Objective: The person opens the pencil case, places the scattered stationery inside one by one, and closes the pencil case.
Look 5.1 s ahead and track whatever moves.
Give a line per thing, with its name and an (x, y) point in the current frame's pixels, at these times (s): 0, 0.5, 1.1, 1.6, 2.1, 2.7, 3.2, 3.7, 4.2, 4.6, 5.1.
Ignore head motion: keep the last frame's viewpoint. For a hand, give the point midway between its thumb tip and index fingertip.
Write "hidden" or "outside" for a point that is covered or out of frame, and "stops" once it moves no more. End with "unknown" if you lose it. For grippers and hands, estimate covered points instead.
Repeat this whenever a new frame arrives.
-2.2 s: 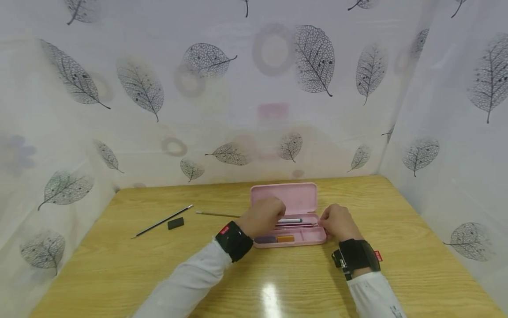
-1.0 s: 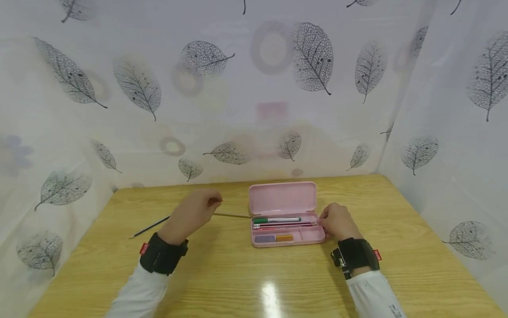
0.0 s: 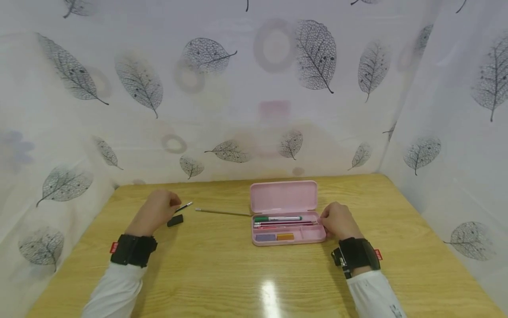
black eraser: (175, 221) (177, 220) (179, 216) (179, 216) (179, 217) (180, 217) (182, 218) (203, 207) (260, 203) (299, 216) (316, 226)
left hand: (180, 208) (179, 216) (179, 220) (179, 220) (179, 221) (179, 222) (182, 222) (205, 209) (259, 208) (296, 218) (314, 230)

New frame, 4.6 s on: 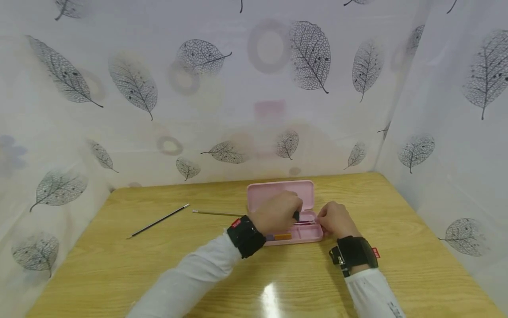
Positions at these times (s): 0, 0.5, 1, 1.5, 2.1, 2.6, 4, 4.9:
black eraser: (296, 216) (313, 226) (314, 231) (314, 231) (310, 233) stops
left hand: (293, 218) (311, 230) (315, 236) (316, 236) (312, 230) (308, 215) (215, 192) (224, 211)

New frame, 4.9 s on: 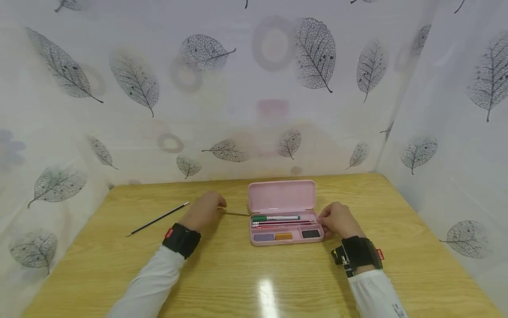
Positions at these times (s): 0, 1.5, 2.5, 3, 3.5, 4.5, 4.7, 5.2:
gold pencil: (225, 213) (225, 210) (275, 198) (292, 212) (294, 220) (295, 221) (295, 221) (284, 222)
left hand: (225, 210) (218, 211) (272, 200) (282, 212) (289, 218) (291, 219) (292, 219) (281, 219)

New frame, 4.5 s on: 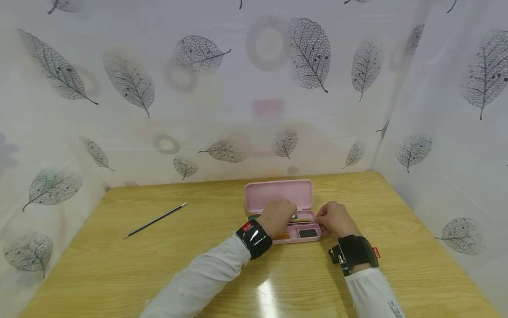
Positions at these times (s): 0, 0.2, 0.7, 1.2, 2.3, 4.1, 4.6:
dark blue pencil: (156, 220) (156, 220) (156, 220) (156, 220) (159, 218) (182, 204) (225, 200)
left hand: (288, 219) (289, 219) (278, 219) (236, 209) (156, 218) (180, 206) (223, 201)

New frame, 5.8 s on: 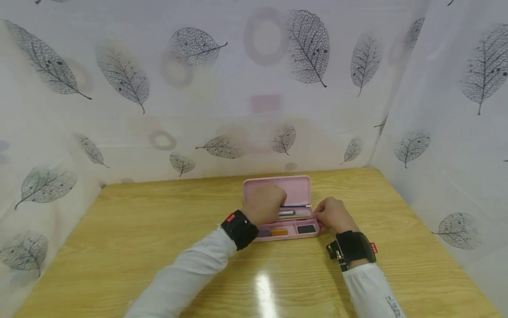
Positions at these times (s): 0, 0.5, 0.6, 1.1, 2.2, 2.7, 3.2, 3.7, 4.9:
dark blue pencil: (284, 207) (287, 214) (287, 215) (288, 215) (278, 215) (278, 215) hidden hidden hidden
left hand: (274, 209) (278, 215) (279, 215) (279, 214) (250, 184) (257, 201) (264, 219) (268, 215) unknown
right hand: (313, 218) (313, 218) (313, 218) (314, 217) (314, 217) (314, 217) (316, 212) (288, 214) unknown

